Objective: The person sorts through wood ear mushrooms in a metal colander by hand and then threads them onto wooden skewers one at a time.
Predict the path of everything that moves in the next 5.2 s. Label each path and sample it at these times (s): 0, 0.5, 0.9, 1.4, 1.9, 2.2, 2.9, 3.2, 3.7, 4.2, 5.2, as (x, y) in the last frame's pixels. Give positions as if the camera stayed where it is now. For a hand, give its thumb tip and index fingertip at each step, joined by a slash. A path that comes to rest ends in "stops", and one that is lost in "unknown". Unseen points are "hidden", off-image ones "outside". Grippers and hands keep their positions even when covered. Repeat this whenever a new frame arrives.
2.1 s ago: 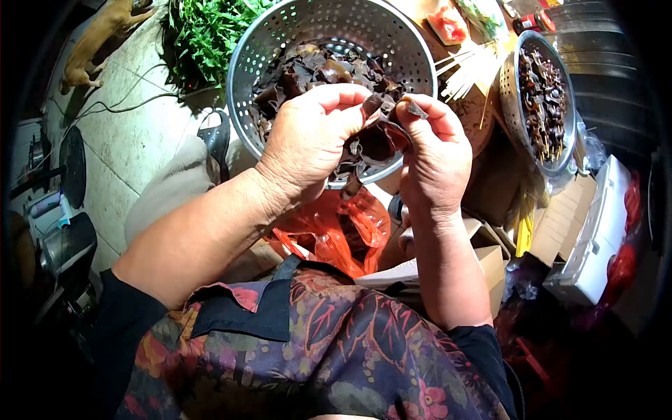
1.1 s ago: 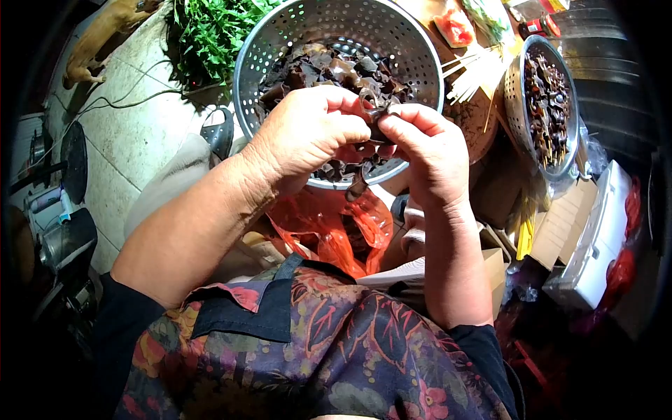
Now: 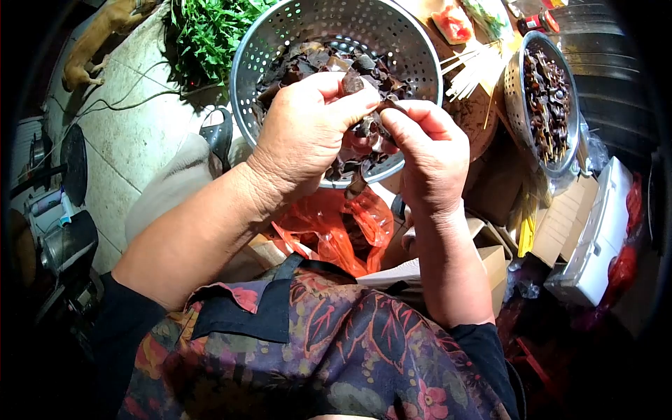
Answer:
small dark wood ear mushroom: (370, 105) (398, 113) (421, 104) (379, 110) (383, 114) (420, 111) hidden hidden hidden hidden hidden
narrow brown wood ear mushroom: (357, 184) (357, 184) (357, 184) (357, 184) (357, 184) (357, 184) (357, 184) (343, 180) hidden hidden hidden
left hand: (373, 93)/(380, 95) (386, 108)/(383, 109) (357, 94)/(358, 92) (365, 111)/(365, 105) (373, 126)/(374, 126) (362, 110)/(366, 106) (317, 54)/(327, 33) (298, 37)/(311, 18) (251, 12)/outside (260, 15)/outside outside
right hand: (387, 117)/(386, 112) (409, 108)/(407, 103) (427, 102)/(425, 93) (385, 119)/(382, 106) (387, 117)/(385, 117) (432, 97)/(429, 93) (381, 173)/(380, 137) (356, 168)/(348, 124) (328, 102)/(322, 76) (375, 62)/(390, 47) (343, 88)/(342, 68)

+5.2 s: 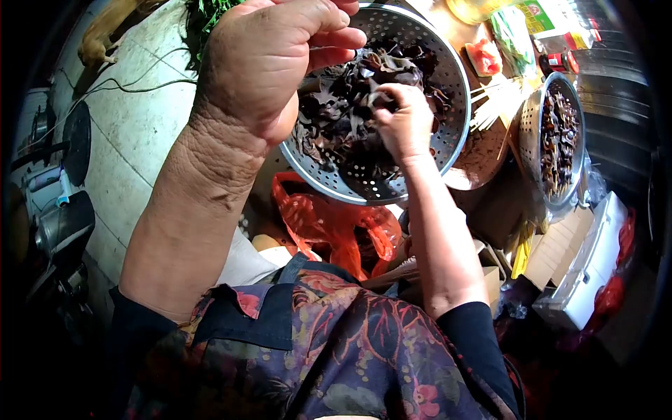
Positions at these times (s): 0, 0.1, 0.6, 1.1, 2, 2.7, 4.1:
large brown wood ear mushroom: hidden hidden hidden hidden (411, 125) (418, 159) (415, 185)
left hand: (335, 13)/(348, 2) (338, 13)/(352, 0) (323, 94)/(330, 80) (324, 95)/(337, 83) (408, 120)/(410, 111) (420, 148)/(421, 140) (411, 174)/(409, 173)
right hand: (380, 110)/(383, 91) (395, 100)/(400, 84) (411, 140)/(416, 120) (404, 175)/(414, 145) (432, 155)/(426, 130) (447, 164)/(443, 133) (427, 182)/(423, 175)

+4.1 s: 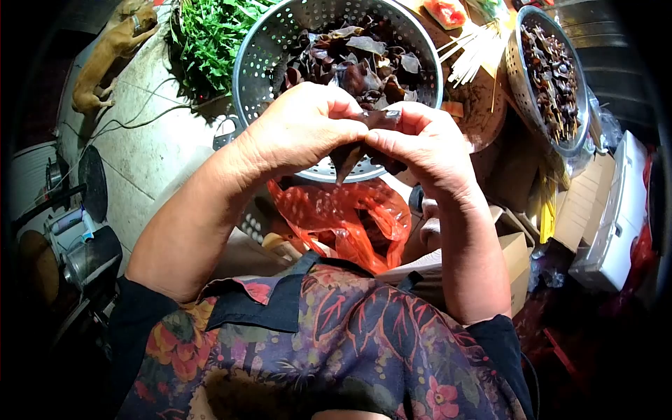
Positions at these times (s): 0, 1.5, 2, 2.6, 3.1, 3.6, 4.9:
large brown wood ear mushroom: (368, 142) (368, 117) (347, 103) (358, 112) stops
left hand: (362, 131)/(362, 133) (359, 111)/(362, 103) (342, 87)/(350, 82) (353, 120)/(351, 112) (354, 108)/(354, 108) (357, 108)/(357, 105) (353, 120)/(358, 100)
right hand: (374, 134)/(374, 129) (391, 104)/(388, 95) (385, 98)/(393, 75) (371, 116)/(367, 109) (376, 126)/(367, 115) (373, 120)/(363, 105) (382, 118)/(370, 99)

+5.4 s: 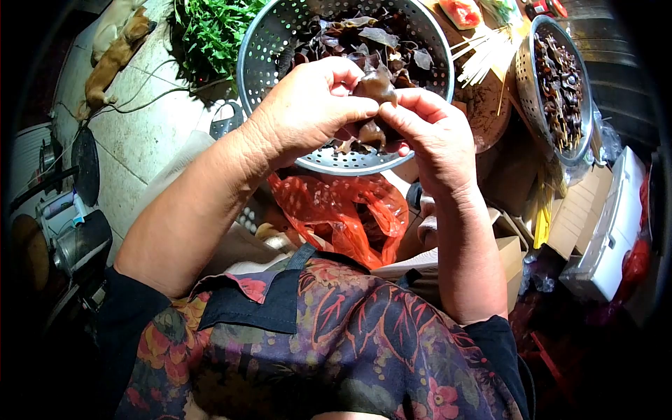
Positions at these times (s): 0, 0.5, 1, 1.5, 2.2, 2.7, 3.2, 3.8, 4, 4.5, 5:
large brown wood ear mushroom: (375, 103) (374, 106) (366, 96) (406, 101) (384, 92) (380, 106) (389, 114) (326, 34) hidden hidden hidden
left hand: (374, 107)/(372, 101) (369, 103)/(366, 96) (366, 81)/(373, 85) (321, 35)/(326, 34) (382, 91)/(382, 89) (383, 124)/(380, 118) (374, 121)/(381, 114) (314, 47)/(330, 34) (306, 39)/(310, 26) (313, 56)/(311, 37) (356, 96)/(361, 87)
right hand: (391, 109)/(384, 99) (383, 116)/(379, 113) (381, 102)/(382, 103) (425, 91)/(419, 90) (404, 102)/(393, 93) (398, 111)/(396, 107) (400, 109)/(394, 107) (375, 142)/(369, 130) (397, 119)/(395, 118) (380, 107)/(388, 85) (371, 100)/(370, 62)

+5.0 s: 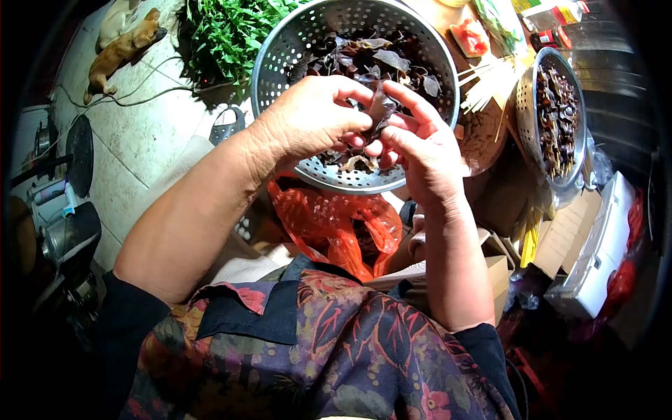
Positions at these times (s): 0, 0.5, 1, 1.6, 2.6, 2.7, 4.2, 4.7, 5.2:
large purple-black wood ear mushroom: (379, 110) (369, 106) (373, 102) (363, 97) (356, 100) (362, 105) (389, 98) (408, 131) (403, 142)
left hand: (376, 125)/(379, 115) (359, 99)/(364, 99) (361, 115)/(361, 111) (363, 117)/(361, 117) (362, 119)/(358, 118) (360, 123)/(357, 116) (376, 95)/(383, 89) (398, 119)/(399, 115) (397, 121)/(396, 118)
right hand: (389, 130)/(388, 90) (390, 113)/(384, 93) (371, 118)/(378, 84) (375, 117)/(375, 110) (366, 122)/(373, 119) (364, 124)/(373, 124) (422, 113)/(418, 105) (413, 134)/(410, 112) (427, 133)/(414, 112)

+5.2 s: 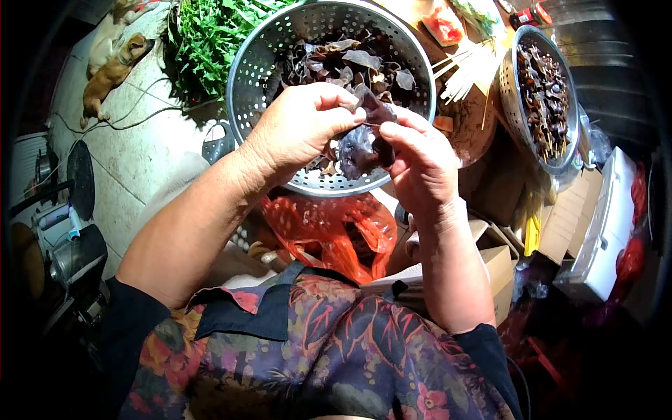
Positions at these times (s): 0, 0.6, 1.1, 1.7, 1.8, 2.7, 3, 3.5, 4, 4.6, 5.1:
large purple-black wood ear mushroom: (366, 139) (366, 155) (365, 162) (360, 167) (362, 165) (359, 126) (324, 106) (352, 118) (366, 136) (377, 143) (415, 117)
left hand: (358, 119)/(359, 116) (356, 131)/(356, 132) (365, 129)/(368, 128) (359, 141)/(359, 147) (361, 138)/(360, 144) (342, 97)/(347, 100) (318, 78)/(327, 83) (349, 123)/(359, 110) (354, 136)/(350, 133) (357, 133)/(362, 128) (367, 135)/(369, 126)
right hand: (387, 126)/(375, 107) (374, 133)/(372, 119) (373, 139)/(369, 131) (364, 145)/(365, 141) (365, 144)/(367, 140) (414, 110)/(405, 102) (422, 98)/(416, 86) (360, 135)/(359, 130) (362, 132)/(361, 135) (382, 134)/(368, 126) (421, 113)/(410, 106)

